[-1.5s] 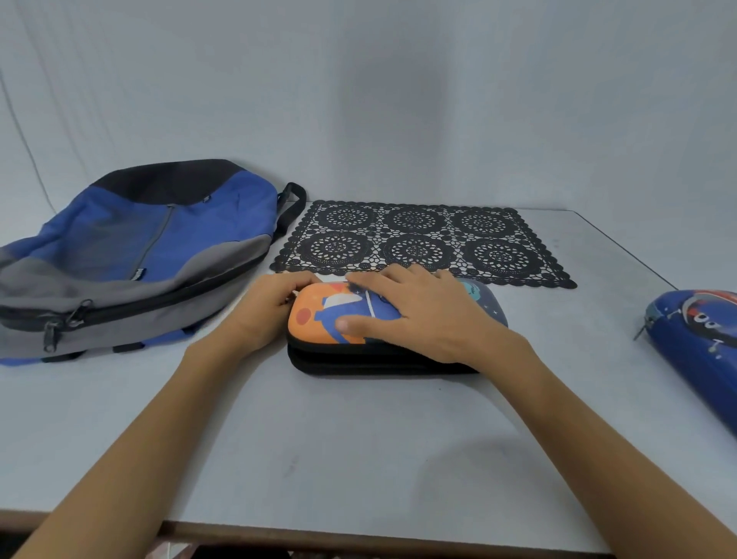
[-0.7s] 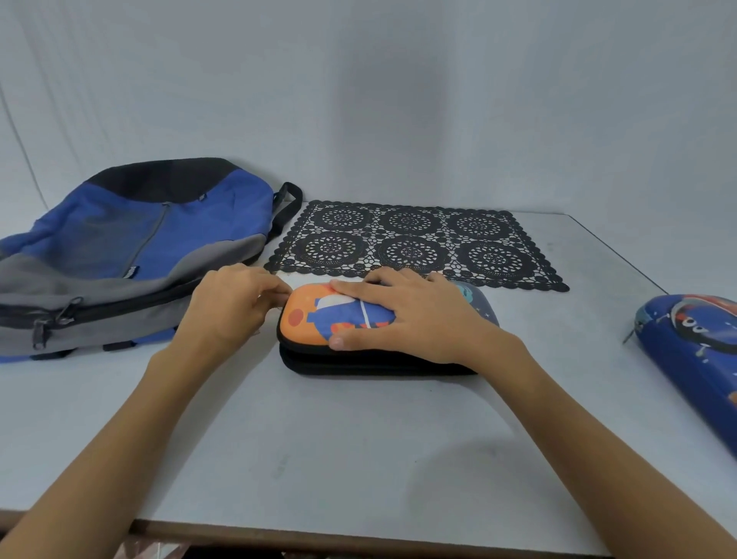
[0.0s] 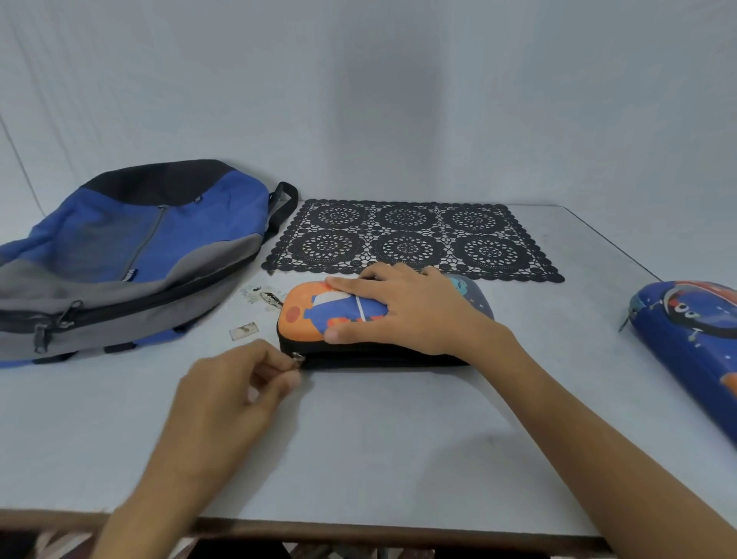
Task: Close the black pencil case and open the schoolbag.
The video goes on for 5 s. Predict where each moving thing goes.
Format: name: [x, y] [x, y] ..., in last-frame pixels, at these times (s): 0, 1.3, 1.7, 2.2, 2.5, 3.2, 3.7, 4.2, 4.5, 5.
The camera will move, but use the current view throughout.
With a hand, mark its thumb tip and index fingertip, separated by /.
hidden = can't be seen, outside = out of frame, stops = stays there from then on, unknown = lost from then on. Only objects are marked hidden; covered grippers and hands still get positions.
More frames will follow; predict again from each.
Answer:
black and orange dinosaur pencil case: [386, 320] [389, 320] [386, 318] [386, 319] [385, 319] [385, 319] [386, 319] [423, 347] [424, 348] [592, 373]
left hand: [296, 379]/[295, 378] [326, 366]/[359, 293] [345, 364]/[356, 292] [449, 372]/[455, 294] [442, 363]/[449, 298] [443, 366]/[452, 301] [343, 256]/[351, 287] [351, 274]/[362, 277] [390, 287]/[409, 290] [528, 303]/[540, 298]
right hand: [330, 329]/[328, 276] [332, 362]/[327, 363] [439, 354]/[440, 360] [449, 357]/[444, 361] [507, 353]/[503, 353] [461, 293]/[452, 289] [466, 359]/[419, 273] [454, 249]/[444, 261] [450, 280]/[423, 294] [600, 293]/[562, 303]

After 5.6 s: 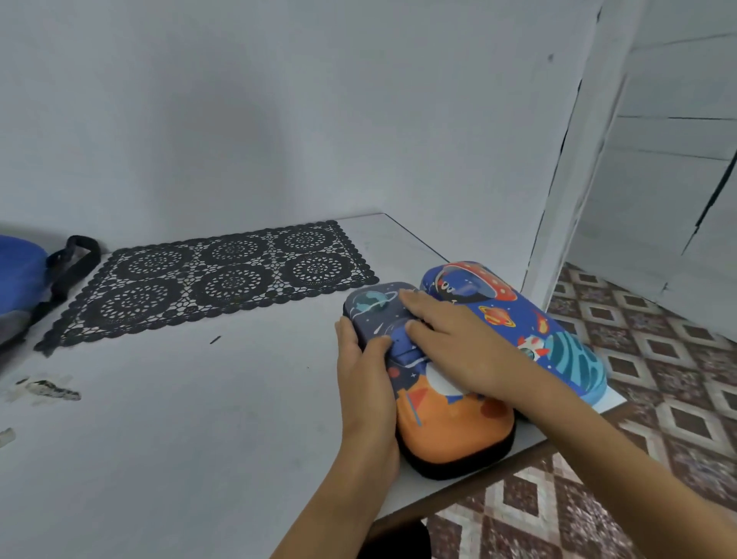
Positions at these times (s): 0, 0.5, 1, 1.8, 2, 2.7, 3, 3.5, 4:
black and orange dinosaur pencil case: [424, 375] [387, 377] stops
blue, grey and black backpack: [23, 282] [23, 282] [23, 282] outside outside [160, 355] [161, 347] [129, 354] [79, 364]
left hand: [386, 342]/[386, 314] [317, 325]/[312, 301] outside outside outside [19, 411]/[12, 376] [28, 402]/[24, 368] [17, 407]/[26, 348] [97, 482]/[116, 458]
right hand: [409, 317]/[397, 284] [306, 340]/[318, 257] [46, 339]/[49, 341] outside outside [274, 333]/[304, 293] [272, 327]/[299, 289] [247, 323]/[283, 268] [86, 519]/[95, 474]

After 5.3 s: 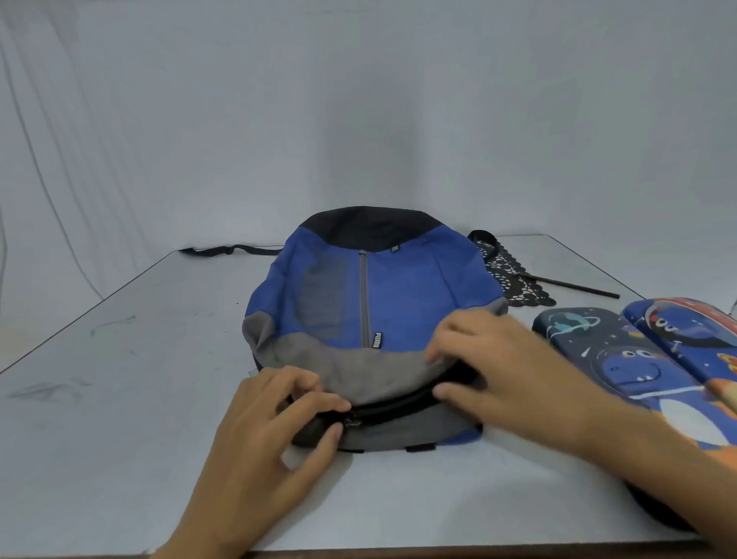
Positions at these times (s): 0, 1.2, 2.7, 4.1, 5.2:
black and orange dinosaur pencil case: [651, 394] [651, 394] [630, 408] [631, 404] [637, 400]
thin black pencil: [570, 286] [570, 286] hidden [519, 279] [541, 301]
left hand: [340, 428]/[348, 408] [261, 318]/[271, 300] outside/[694, 423] [694, 475]/[686, 413] outside/[726, 407]
right hand: [433, 387]/[431, 365] [420, 373]/[388, 355] [525, 309]/[524, 299] [518, 283]/[515, 276] [535, 291]/[536, 292]

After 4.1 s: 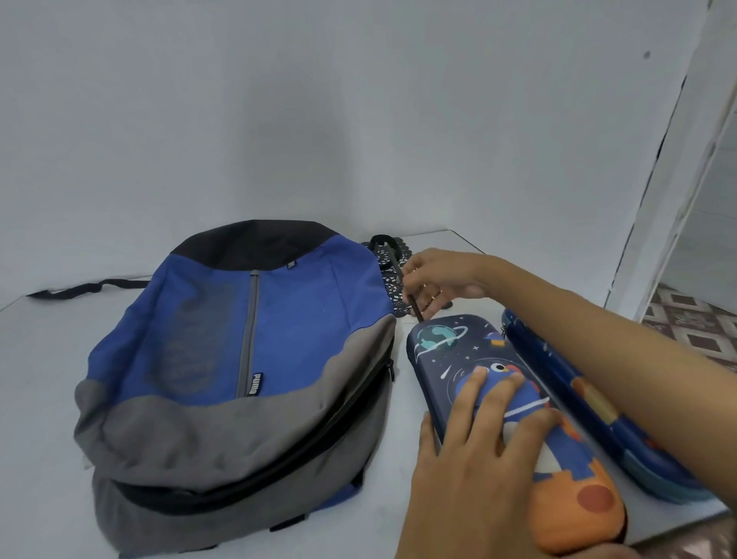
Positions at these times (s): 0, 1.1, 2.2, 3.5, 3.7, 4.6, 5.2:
thin black pencil: [407, 288] [434, 307] hidden hidden hidden hidden hidden
left hand: [564, 490]/[553, 421] [636, 553]/[581, 417] [630, 541]/[579, 410] [639, 544]/[585, 405] [637, 546]/[582, 403] [637, 544]/[572, 401] [640, 543]/[578, 403]
right hand: [409, 291]/[404, 284] [432, 294]/[431, 296] [413, 316]/[408, 302] [432, 317]/[429, 322] [426, 315]/[432, 323] [504, 331]/[471, 327] [480, 313]/[466, 318]

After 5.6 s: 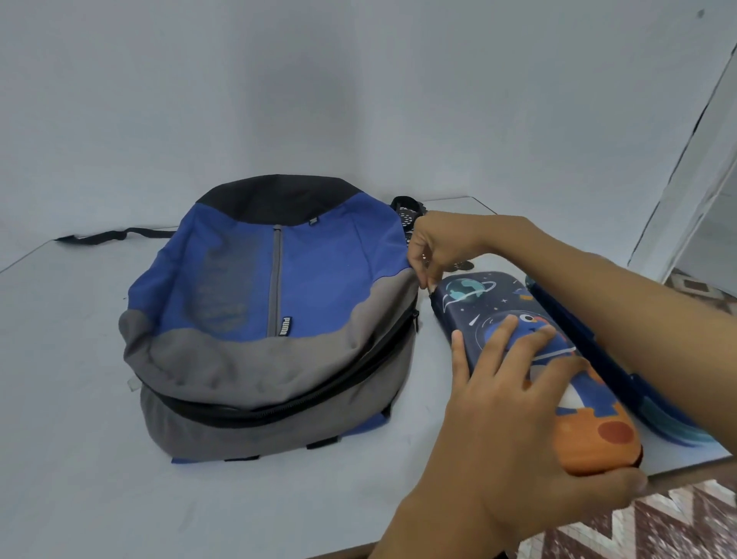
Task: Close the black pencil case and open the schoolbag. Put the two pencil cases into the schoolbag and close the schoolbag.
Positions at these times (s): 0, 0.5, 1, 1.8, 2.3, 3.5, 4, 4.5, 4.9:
blue, grey and black backpack: [272, 316] [272, 316] [265, 316] [270, 316] [272, 311] [277, 314] [291, 315] stops
left hand: [648, 463]/[602, 350] [585, 413]/[553, 318] [372, 342]/[355, 365] [119, 365]/[142, 313] [144, 382]/[136, 364] [170, 340]/[190, 329] [179, 248]/[168, 262] [267, 298]/[264, 251] [248, 203]/[243, 206]
right hand: [432, 283]/[425, 286] [422, 282]/[409, 301] [403, 320]/[410, 314] [313, 300]/[315, 293] [195, 402]/[233, 383] [340, 331]/[311, 301] [347, 212]/[357, 218] [294, 248]/[290, 252] [274, 326]/[284, 280]

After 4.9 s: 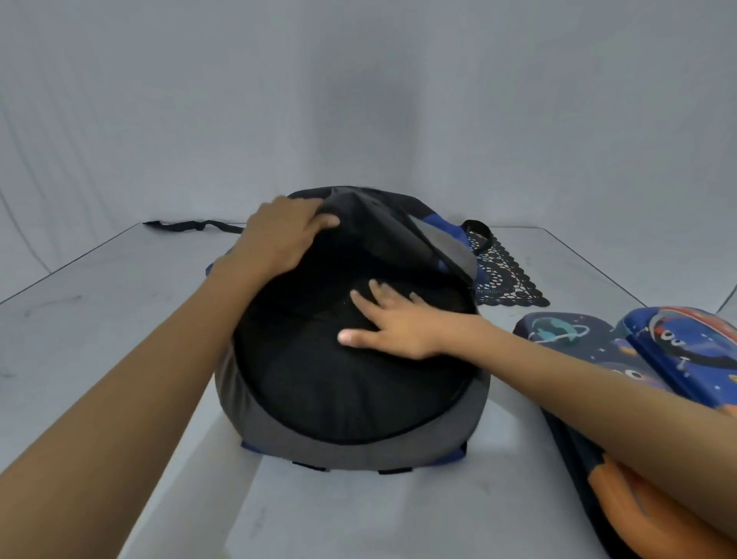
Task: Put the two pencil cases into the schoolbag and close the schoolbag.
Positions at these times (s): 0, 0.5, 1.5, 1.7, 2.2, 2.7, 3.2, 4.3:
blue space-themed pencil case: [691, 352] [691, 352] [691, 352] [691, 352] outside outside [432, 419] [408, 391]
blue, grey and black backpack: [352, 328] [358, 271] [346, 322] [346, 322] [346, 322] [346, 322] [346, 322] [354, 286]
left hand: [334, 211]/[326, 213] [344, 47]/[326, 63] [458, 241]/[436, 218] [727, 296]/[694, 263] outside/[696, 337] outside [426, 376]/[414, 338] [318, 244]/[366, 191]
right hand: [343, 336]/[353, 290] [344, 343]/[354, 300] [578, 266]/[505, 277] outside/[656, 287] outside outside [414, 365]/[430, 335] [355, 492]/[361, 386]

